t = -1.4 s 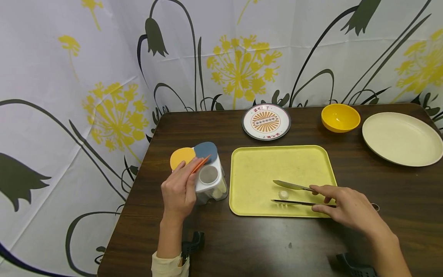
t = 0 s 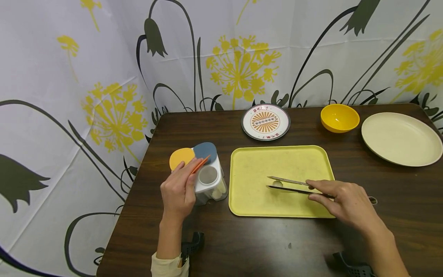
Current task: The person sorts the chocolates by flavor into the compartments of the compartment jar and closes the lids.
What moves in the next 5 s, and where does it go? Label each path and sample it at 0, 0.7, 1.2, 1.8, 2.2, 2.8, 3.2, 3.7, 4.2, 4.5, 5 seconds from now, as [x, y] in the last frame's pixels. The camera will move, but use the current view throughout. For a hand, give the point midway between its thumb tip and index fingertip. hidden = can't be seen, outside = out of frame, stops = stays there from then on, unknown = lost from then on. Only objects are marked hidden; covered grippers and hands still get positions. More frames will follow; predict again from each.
metal tongs: [316, 190] [290, 174] [251, 173] [243, 175] [243, 176] [268, 175] [311, 174] [357, 182] [383, 191] stops
round white chocolate: [278, 185] [251, 171] [207, 177] hidden hidden hidden hidden hidden hidden hidden hidden
right hand: [298, 190] [275, 176] [239, 176] [231, 176] [232, 177] [252, 175] [293, 173] [342, 177] [368, 181] stops

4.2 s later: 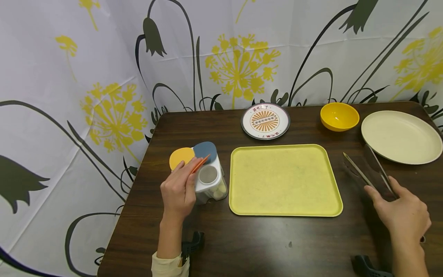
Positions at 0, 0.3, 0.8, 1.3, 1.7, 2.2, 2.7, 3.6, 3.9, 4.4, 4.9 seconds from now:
orange jar lid: [201, 164] [201, 164] [201, 165] [201, 164] [201, 165] [202, 166] [205, 168] [208, 176] stops
right hand: [368, 180] [369, 181] [368, 182] [370, 182] [366, 171] [272, 169] [212, 174] [201, 181] stops

